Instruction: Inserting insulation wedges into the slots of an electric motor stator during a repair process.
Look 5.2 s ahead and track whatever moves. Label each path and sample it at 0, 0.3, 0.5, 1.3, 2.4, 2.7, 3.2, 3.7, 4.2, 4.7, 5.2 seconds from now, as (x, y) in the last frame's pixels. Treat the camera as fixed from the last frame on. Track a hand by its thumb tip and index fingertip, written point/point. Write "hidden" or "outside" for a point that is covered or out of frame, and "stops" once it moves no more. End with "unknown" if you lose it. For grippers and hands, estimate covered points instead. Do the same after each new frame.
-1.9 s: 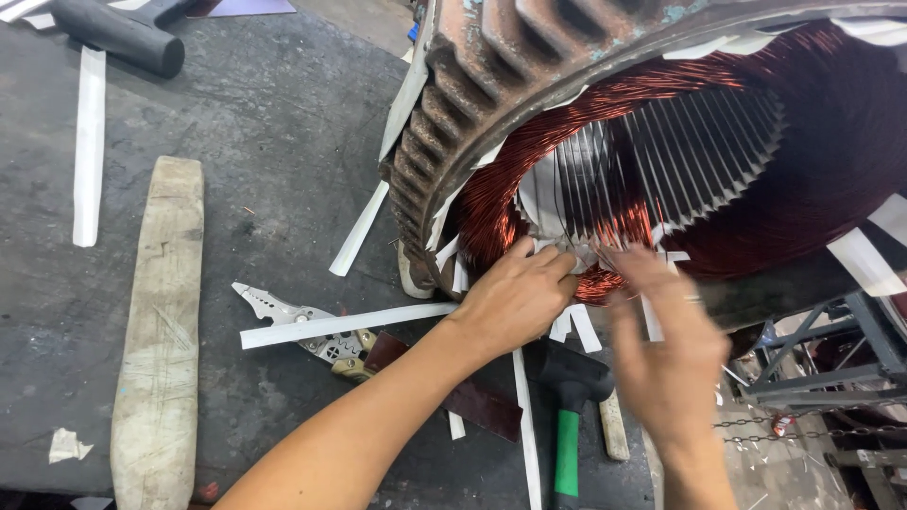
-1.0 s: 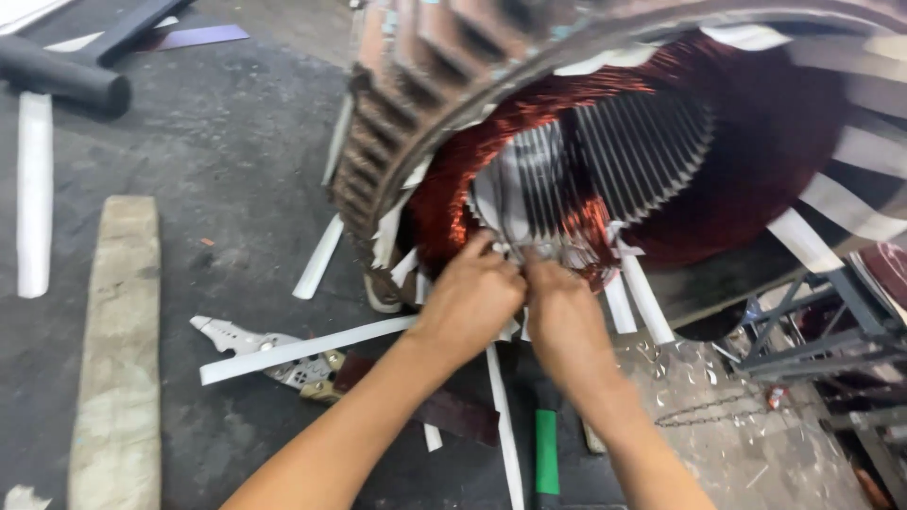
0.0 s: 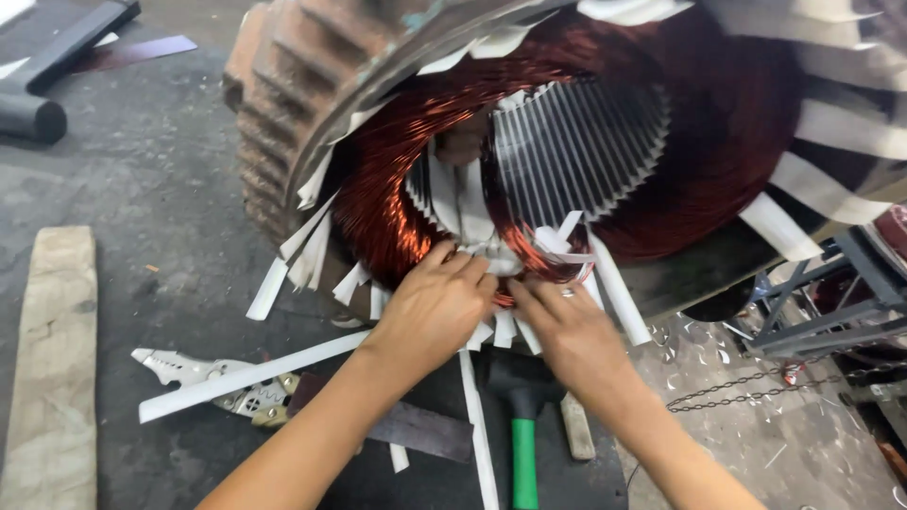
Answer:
loose copper wire coil bundle: (524, 251) (524, 246) (528, 245) (524, 243) (522, 242) (521, 239) (523, 242) (520, 242) (522, 243) (522, 242) (539, 235)
right hand: (517, 314)/(507, 290) (521, 300)/(517, 287) (518, 296)/(521, 284) (521, 308)/(536, 275) stops

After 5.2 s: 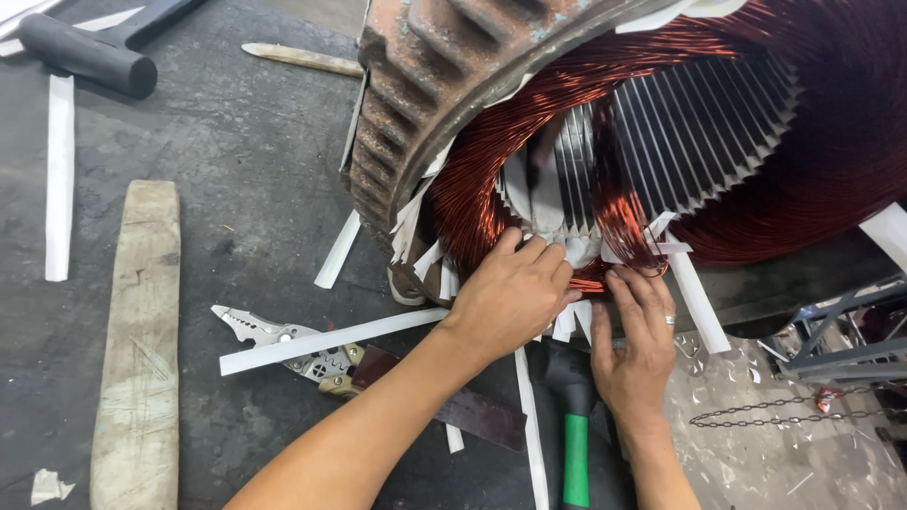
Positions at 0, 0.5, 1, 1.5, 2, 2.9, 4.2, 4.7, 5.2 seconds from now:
loose copper wire coil bundle: (621, 234) (631, 232) (615, 235) (619, 235) (621, 235) (610, 238) (594, 247) (603, 244) (602, 246)

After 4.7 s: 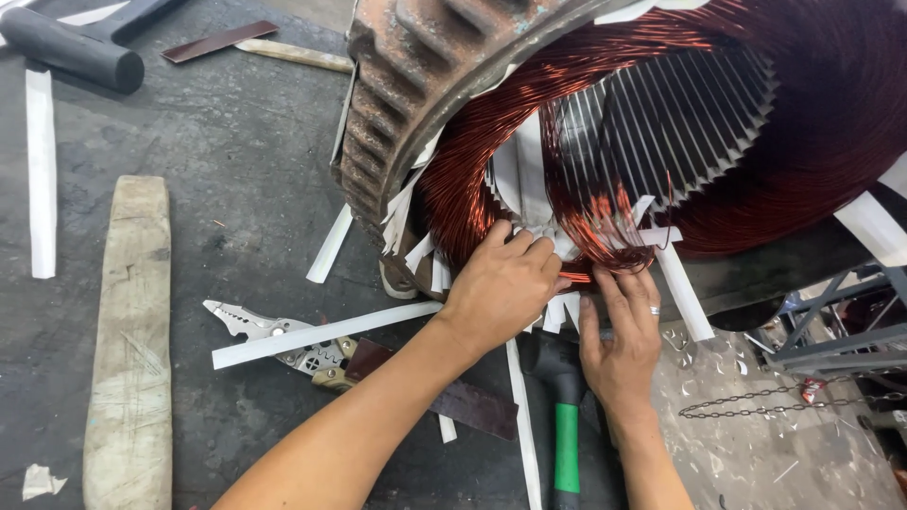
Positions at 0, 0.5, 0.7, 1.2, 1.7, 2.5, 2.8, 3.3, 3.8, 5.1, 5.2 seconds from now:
left hand: (568, 280)/(546, 269) (566, 280)/(546, 270) (567, 281)/(547, 270) (568, 280)/(546, 270) (550, 272)/(546, 269) (542, 269)/(543, 263) (533, 271)/(538, 260) (546, 284)/(556, 256) (553, 302)/(562, 268) (565, 298)/(564, 272) (562, 297)/(564, 274)
right hand: (589, 298)/(596, 269) (588, 297)/(596, 270) (588, 297)/(596, 270) (603, 305)/(603, 283) (586, 292)/(576, 252) (568, 282)/(560, 248) (555, 271)/(548, 249) (561, 281)/(547, 280) (566, 291)/(556, 287) (570, 258)/(548, 237) (559, 248)/(538, 231)

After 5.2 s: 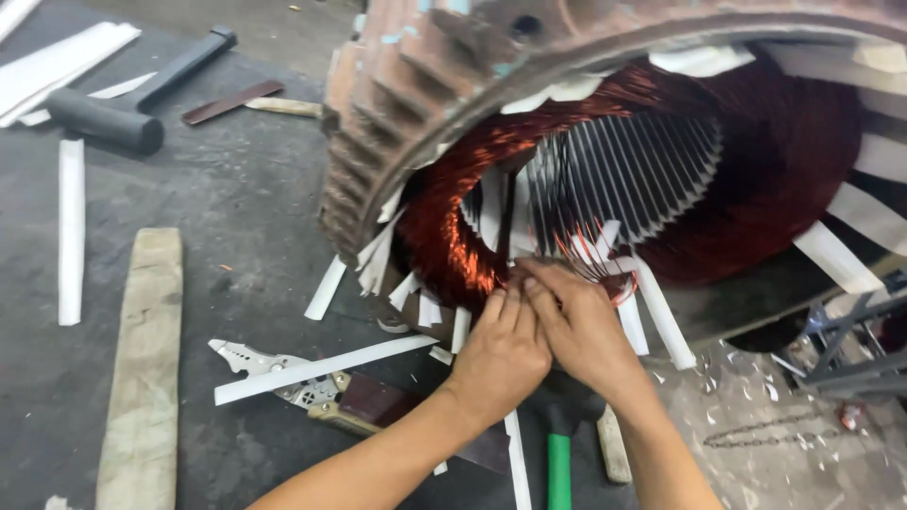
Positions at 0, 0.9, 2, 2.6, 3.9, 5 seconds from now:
loose copper wire coil bundle: (574, 252) (577, 260) (591, 275) (593, 270) (600, 258) (558, 258)
left hand: (541, 322)/(543, 301) (503, 286)/(502, 267) (505, 290)/(504, 262) (504, 292)/(503, 271) stops
right hand: (533, 277)/(515, 261) (512, 296)/(506, 288) (509, 301)/(506, 280) (509, 302)/(511, 272) (524, 232)/(532, 215) (597, 136)/(561, 166)

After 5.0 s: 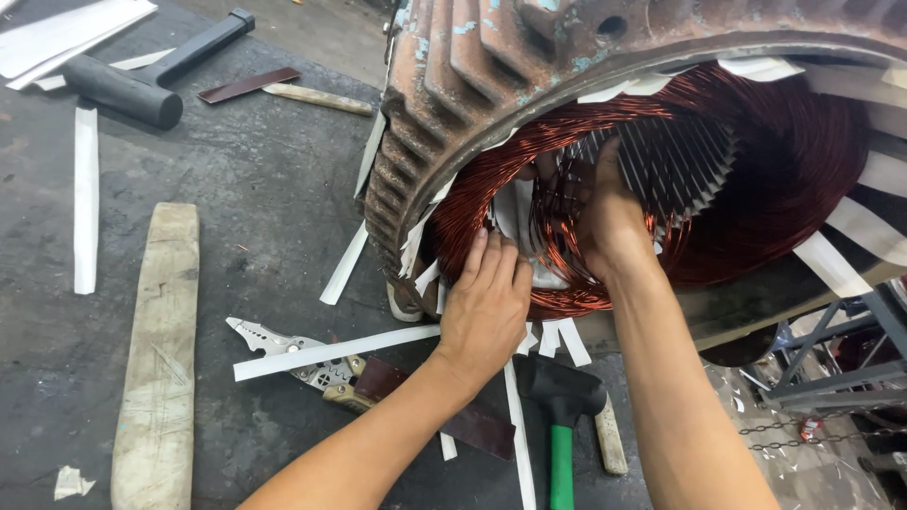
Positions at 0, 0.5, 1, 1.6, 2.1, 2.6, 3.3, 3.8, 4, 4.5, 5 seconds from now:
loose copper wire coil bundle: (570, 255) (570, 255) (570, 263) (583, 239) (584, 230) (579, 261) (589, 258) (598, 255) (592, 255) (591, 258) (578, 264)
left hand: (516, 291)/(516, 260) (516, 290)/(519, 258) (515, 290)/(516, 264) (515, 289)/(515, 270) (520, 282)/(538, 239) (537, 298)/(534, 259) (533, 297)/(538, 274) (538, 302)/(534, 282) (538, 306)/(537, 278) (534, 314)/(549, 281) (533, 313)/(549, 287)
right hand: (616, 141)/(574, 169) (578, 135)/(564, 186) (561, 154)/(552, 178) (531, 265)/(560, 266) (566, 247)/(583, 225) (561, 329)/(544, 297) (541, 296)/(536, 286) (536, 300)/(530, 283) (534, 300)/(532, 291) (534, 298)/(540, 296) (535, 306)/(537, 311)

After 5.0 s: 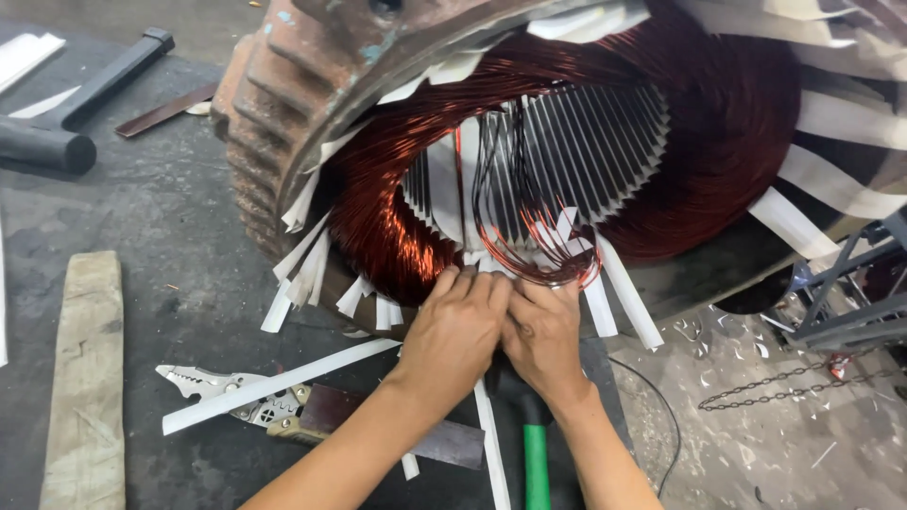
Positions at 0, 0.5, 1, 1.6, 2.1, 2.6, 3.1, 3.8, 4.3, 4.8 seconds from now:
left hand: (487, 312)/(500, 282) (476, 307)/(486, 284) (475, 304)/(487, 285) (479, 295)/(483, 284) (483, 305)/(485, 284) (484, 304)/(487, 281) (488, 310)/(488, 279) (481, 304)/(491, 275) stops
right hand: (493, 303)/(497, 307) (490, 297)/(485, 292) (487, 297)/(490, 294) (489, 296)/(490, 294) (491, 297)/(492, 298) stops

